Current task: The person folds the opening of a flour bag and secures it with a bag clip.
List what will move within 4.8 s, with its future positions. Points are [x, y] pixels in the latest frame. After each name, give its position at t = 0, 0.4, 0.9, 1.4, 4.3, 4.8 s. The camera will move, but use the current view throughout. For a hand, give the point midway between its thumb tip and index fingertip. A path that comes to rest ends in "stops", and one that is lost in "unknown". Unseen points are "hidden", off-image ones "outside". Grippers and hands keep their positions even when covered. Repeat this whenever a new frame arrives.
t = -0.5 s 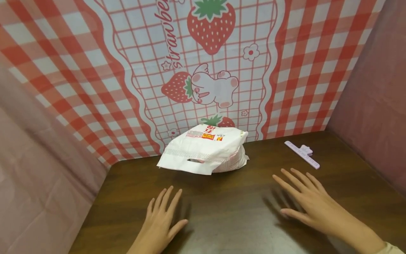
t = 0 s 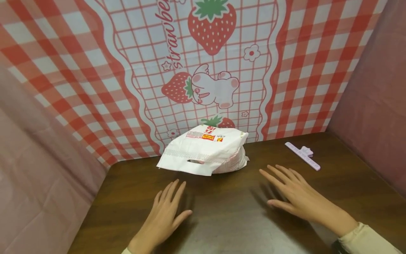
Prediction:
white flour bag with red print: [207, 150] [207, 150] [207, 150] [207, 150] [208, 161] [209, 168]
left hand: [192, 195] [194, 189] [203, 180] [207, 171] [199, 168] unknown
right hand: [267, 186] [257, 179] [252, 171] [244, 159] [238, 167] [240, 174]

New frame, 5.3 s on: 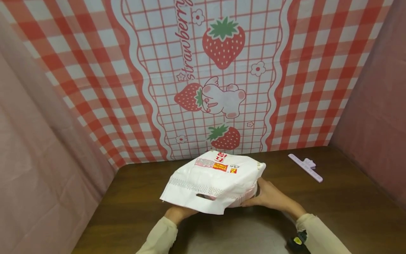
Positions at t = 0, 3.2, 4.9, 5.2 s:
white flour bag with red print: [216, 181] [228, 223] stops
right hand: [248, 189] [263, 238] [282, 220] [299, 205]

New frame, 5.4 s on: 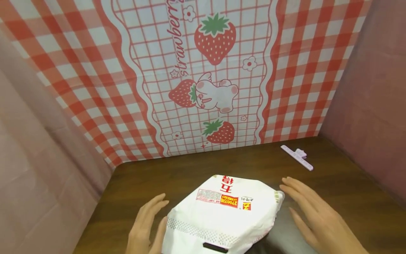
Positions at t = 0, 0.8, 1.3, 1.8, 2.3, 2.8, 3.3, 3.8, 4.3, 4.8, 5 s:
white flour bag with red print: [225, 214] [233, 210] [230, 206] [229, 206] [228, 206] [228, 206] [227, 206] [228, 202] [231, 200] stops
left hand: [173, 207] [222, 237] [221, 227] [222, 232] [221, 232] [220, 230] [220, 228] [202, 218] [198, 206] [199, 190] [198, 183]
right hand: [288, 199] [256, 231] [256, 209] [256, 210] [259, 208] [260, 207] [258, 206] [254, 199] [253, 185] [255, 174] [253, 170]

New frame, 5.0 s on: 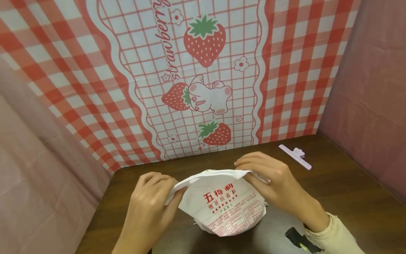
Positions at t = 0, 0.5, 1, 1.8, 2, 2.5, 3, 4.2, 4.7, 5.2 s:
white flour bag with red print: [223, 202] [220, 197] [217, 193] [222, 185] [222, 185] [224, 187] [224, 189] [223, 197] [221, 195] [220, 196]
left hand: [187, 187] [170, 185] [165, 180] [165, 167] [164, 165] [179, 176] [210, 169] [220, 163] [217, 161] [215, 160]
right hand: [242, 172] [242, 164] [248, 161] [257, 154] [256, 154] [255, 156] [254, 158] [248, 165] [251, 167] [259, 171]

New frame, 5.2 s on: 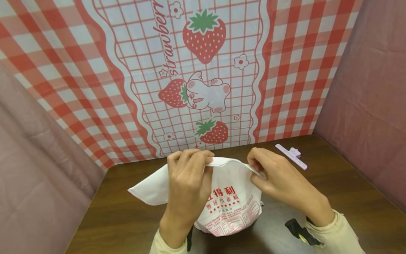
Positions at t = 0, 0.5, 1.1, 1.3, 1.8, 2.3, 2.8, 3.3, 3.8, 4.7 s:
left hand: [216, 160] [213, 163] [212, 165] [210, 167] [208, 171] [203, 174] [217, 176] [216, 180] [213, 179] [217, 182]
right hand: [258, 171] [265, 177] [268, 182] [268, 182] [268, 182] [267, 183] [269, 183] [270, 183] [272, 183] [252, 180]

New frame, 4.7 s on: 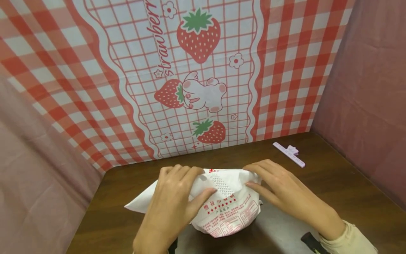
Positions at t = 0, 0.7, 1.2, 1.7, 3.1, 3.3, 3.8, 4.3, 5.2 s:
left hand: [213, 182] [212, 179] [213, 182] [211, 179] [208, 179] [207, 179] [206, 182] [205, 180] [210, 176]
right hand: [249, 178] [244, 177] [221, 178] [228, 177] [253, 176] [250, 177] [251, 177] [254, 178] [242, 178]

